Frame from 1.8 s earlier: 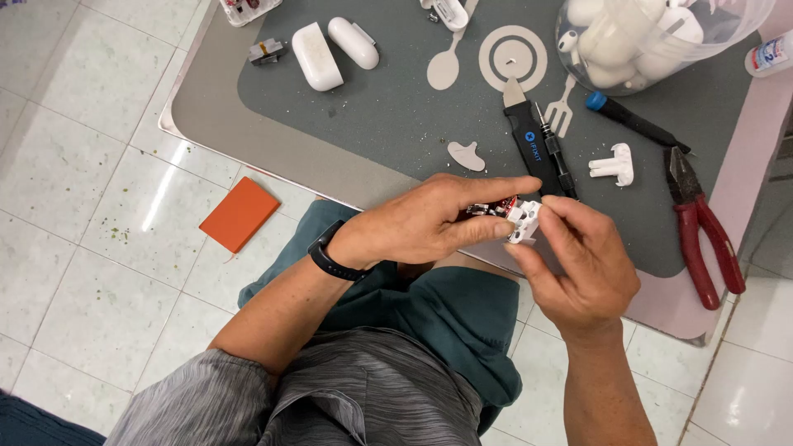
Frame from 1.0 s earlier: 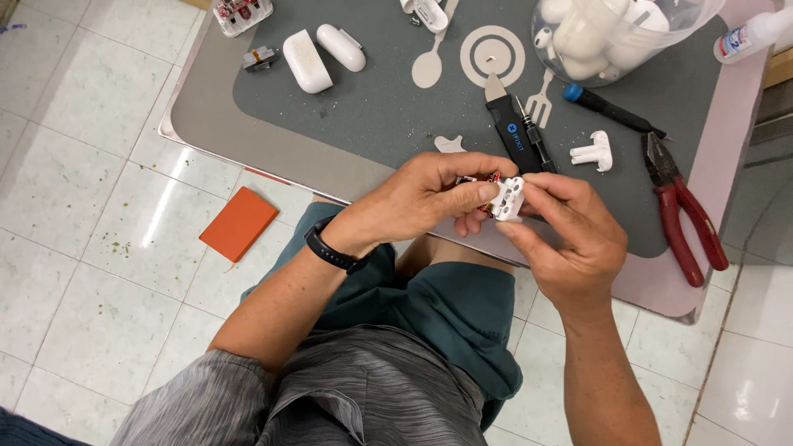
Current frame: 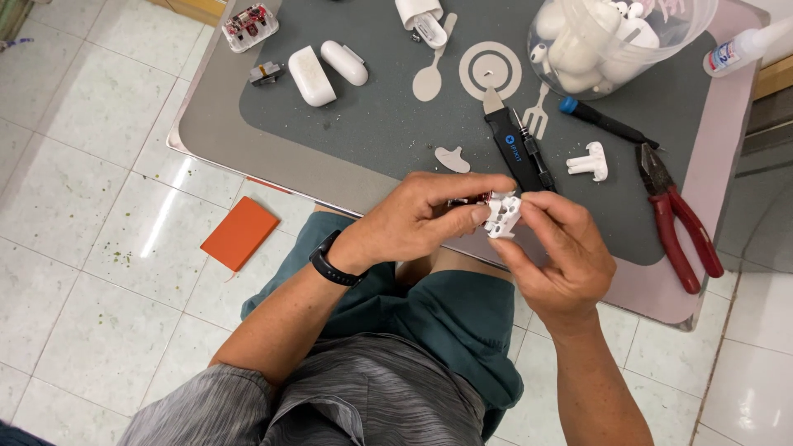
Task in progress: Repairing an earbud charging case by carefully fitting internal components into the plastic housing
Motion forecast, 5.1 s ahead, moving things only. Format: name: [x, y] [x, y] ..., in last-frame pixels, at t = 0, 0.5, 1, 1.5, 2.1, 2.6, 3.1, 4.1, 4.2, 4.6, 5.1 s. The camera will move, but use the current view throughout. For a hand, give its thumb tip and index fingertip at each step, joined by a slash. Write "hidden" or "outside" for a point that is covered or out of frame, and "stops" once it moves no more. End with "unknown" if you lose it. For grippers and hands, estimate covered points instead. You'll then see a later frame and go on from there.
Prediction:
circuit board and battery assembly: [483, 201] [482, 195] [489, 183] [486, 187] [477, 181] [482, 187] [483, 190] [444, 164] [439, 163] [420, 160] [424, 159]
white plastic inner housing frame: [503, 216] [501, 210] [543, 188] [529, 177] [504, 182] [508, 187] [503, 190] [460, 185] [448, 179] [435, 170] [444, 172]
left hand: [481, 211]/[510, 177] [481, 208]/[510, 174] [477, 194]/[496, 155] [483, 195]/[498, 160] [484, 200]/[491, 143] [490, 205]/[504, 159] [486, 210]/[502, 157] [450, 172]/[471, 142] [433, 163]/[463, 138] [427, 149]/[461, 149] [437, 149]/[468, 151]
right hand: [489, 231]/[524, 199] [488, 226]/[520, 188] [554, 197]/[558, 168] [546, 183]/[535, 164] [518, 179]/[522, 168] [518, 183]/[527, 182] [512, 188]/[520, 188] [447, 204]/[489, 180] [440, 209]/[486, 177] [425, 175]/[448, 140] [426, 175]/[454, 139]

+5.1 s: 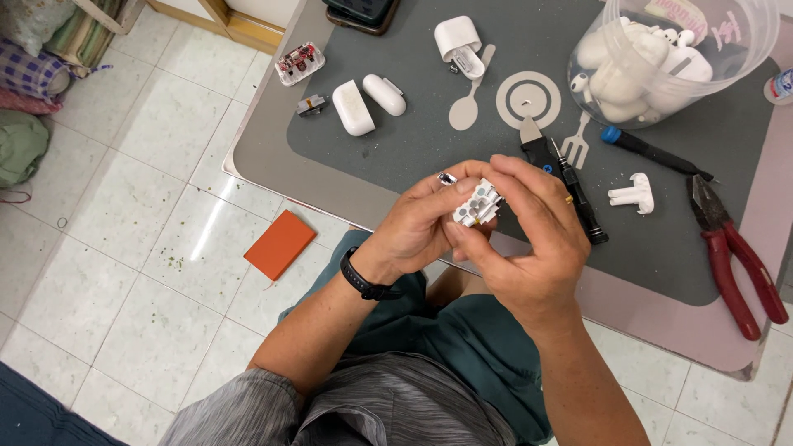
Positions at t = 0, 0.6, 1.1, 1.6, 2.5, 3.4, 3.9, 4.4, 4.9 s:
circuit board and battery assembly: [458, 190] [457, 187] [456, 187] [456, 188] [471, 196] [485, 186] [459, 186] [477, 194] [485, 202]
white plastic inner housing frame: [478, 203] [475, 203] [475, 201] [472, 202] [560, 209] [499, 207] [497, 199] [522, 201] [520, 213]
left hand: [472, 181]/[503, 183] [471, 181]/[502, 181] [468, 181]/[500, 177] [467, 178]/[500, 175] [465, 176]/[493, 172] [469, 169]/[486, 153] [444, 168]/[467, 152] [459, 175]/[481, 159] [475, 183]/[501, 168]
right hand: [460, 207]/[490, 174] [458, 205]/[488, 177] [457, 209]/[484, 176] [453, 208]/[485, 173] [527, 217]/[566, 188] [516, 216]/[521, 205] [492, 219]/[502, 180] [513, 220]/[528, 205] [515, 220]/[529, 219]

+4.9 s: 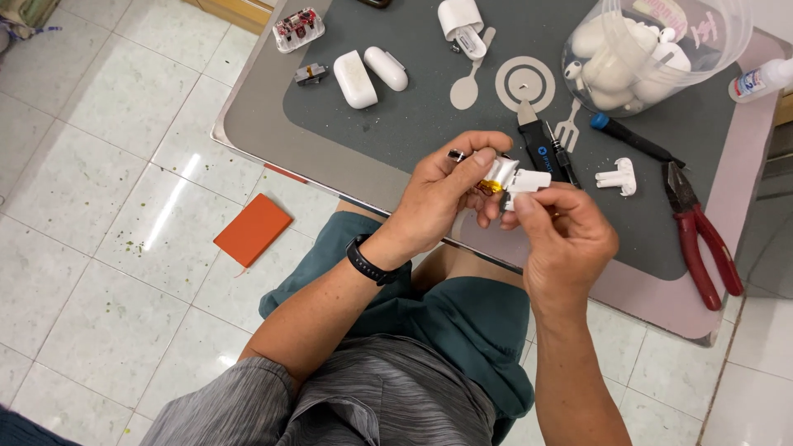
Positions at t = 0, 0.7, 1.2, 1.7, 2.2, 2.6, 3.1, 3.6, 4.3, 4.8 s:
circuit board and battery assembly: [496, 175] [500, 188] [514, 181] [517, 189] [520, 188] [518, 188] [513, 195] [518, 208] [520, 196] [512, 183]
white plastic inner housing frame: [527, 187] [529, 202] [560, 190] [549, 193] [550, 210] [554, 202] [544, 204] [548, 213] [543, 197] [534, 195]
left hand: [488, 155]/[511, 142] [489, 172]/[516, 162] [508, 196]/[524, 149] [511, 198]/[530, 154] [509, 197]/[529, 154] [517, 204]/[532, 161] [511, 200]/[531, 160] [517, 219]/[542, 177] [516, 202]/[534, 158] [515, 197]/[526, 155]
right hand: [520, 195]/[535, 194] [547, 189]/[524, 203] [556, 195]/[553, 191] [547, 198]/[549, 200] [562, 207]/[569, 193] [565, 193]/[573, 184] [557, 193]/[562, 181] [559, 204]/[567, 190] [558, 182]/[558, 170] [544, 186]/[550, 172]

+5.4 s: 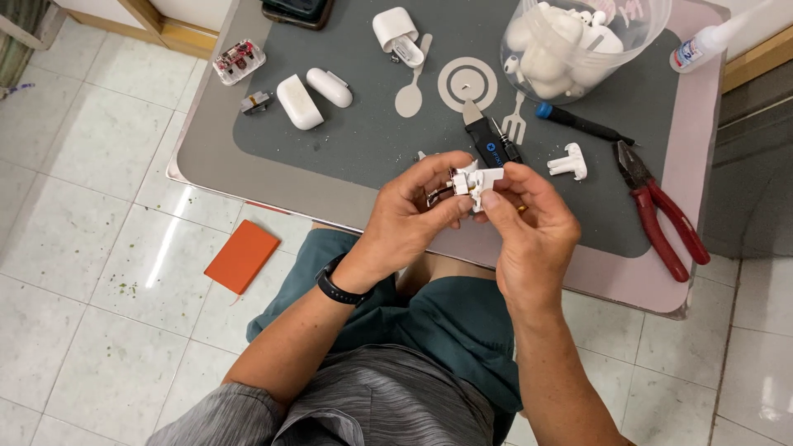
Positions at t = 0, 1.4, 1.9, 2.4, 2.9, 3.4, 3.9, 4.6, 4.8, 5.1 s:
white plastic inner housing frame: [484, 186] [501, 190] [492, 186] [484, 191] [482, 198] [483, 192] [472, 195] [464, 192] stops
left hand: [469, 201]/[465, 156] [455, 199]/[454, 149] [468, 203]/[463, 154] [454, 205]/[469, 160] [460, 206]/[476, 162] [461, 205]/[475, 158] [454, 202]/[479, 173] [445, 190]/[474, 165] stops
right hand: [485, 194]/[510, 166] [523, 202]/[489, 193] [506, 204]/[496, 186] [495, 199]/[503, 168] [491, 205]/[492, 177] [495, 207]/[504, 177] [464, 217]/[488, 174] [453, 202]/[477, 184] stops

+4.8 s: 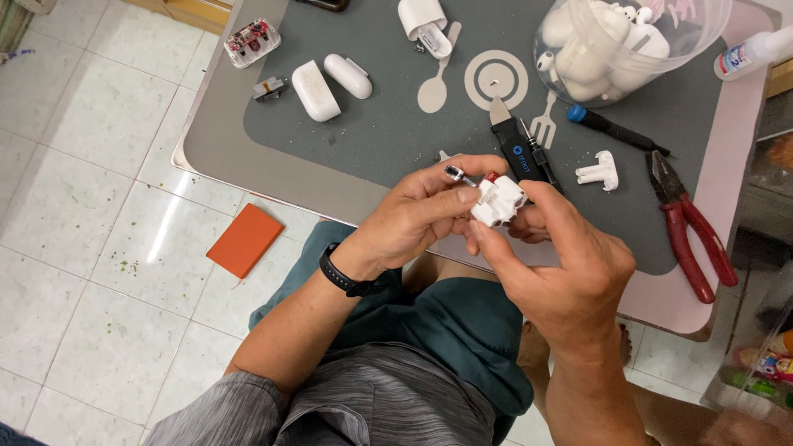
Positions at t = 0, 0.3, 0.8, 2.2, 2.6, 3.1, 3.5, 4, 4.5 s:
circuit board and battery assembly: [472, 182] [473, 186] [469, 179] [433, 133] [426, 137] [426, 136] [419, 131] [437, 151] [452, 168]
white plastic inner housing frame: [498, 201] [496, 202] [492, 194] [455, 148] [453, 151] [443, 156] [432, 146] [468, 156] [493, 166]
white T-shaped earbud holder insert: [600, 171] [600, 171] [600, 171] [631, 152] [517, 149] [536, 134] [502, 170] hidden hidden
left hand: [475, 195]/[505, 170] [478, 201]/[509, 174] [474, 196]/[503, 163] [443, 140]/[468, 117] [441, 145]/[464, 119] [431, 140]/[464, 130] [428, 127]/[450, 138] [452, 145]/[477, 128] [481, 169]/[486, 138]
right hand: [486, 212]/[516, 196] [487, 209]/[510, 195] [486, 208]/[517, 176] [635, 173]/[648, 166] [526, 170]/[525, 169] [550, 151]/[561, 126] [512, 172]/[515, 154] [460, 178]/[491, 141] [490, 176]/[502, 155]

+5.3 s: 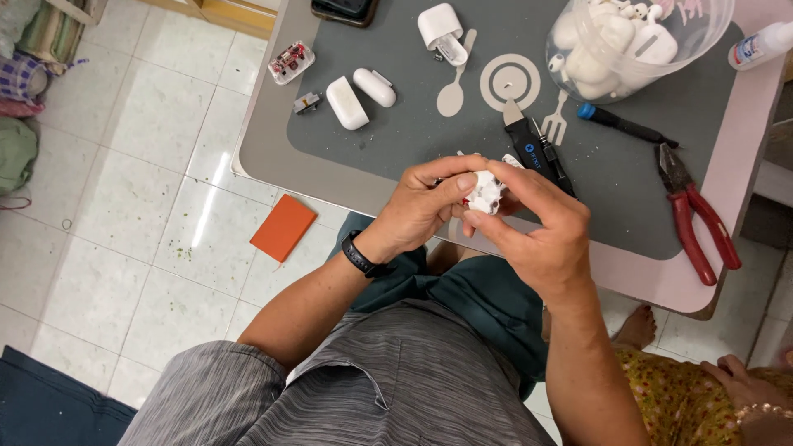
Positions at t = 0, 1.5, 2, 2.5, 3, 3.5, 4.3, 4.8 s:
circuit board and battery assembly: [466, 198] [472, 186] [471, 189] [470, 191] [462, 177] [459, 176] [416, 157] [417, 155]
white plastic inner housing frame: [484, 192] [499, 194] [490, 194] [493, 193] [490, 189] [487, 193] [445, 165] [449, 161]
left hand: [472, 180]/[485, 159] [481, 194]/[492, 155] [482, 183]/[491, 163] [476, 173]/[490, 158] [477, 174]/[491, 157] [482, 184]/[492, 163] [436, 155]/[445, 136] [439, 153]/[444, 134]
right hand: [467, 207]/[496, 162] [474, 207]/[512, 179] [468, 207]/[500, 176] [477, 209]/[512, 176] [475, 207]/[504, 172] [469, 210]/[502, 176] [514, 177]/[517, 166] [499, 184]/[509, 186]

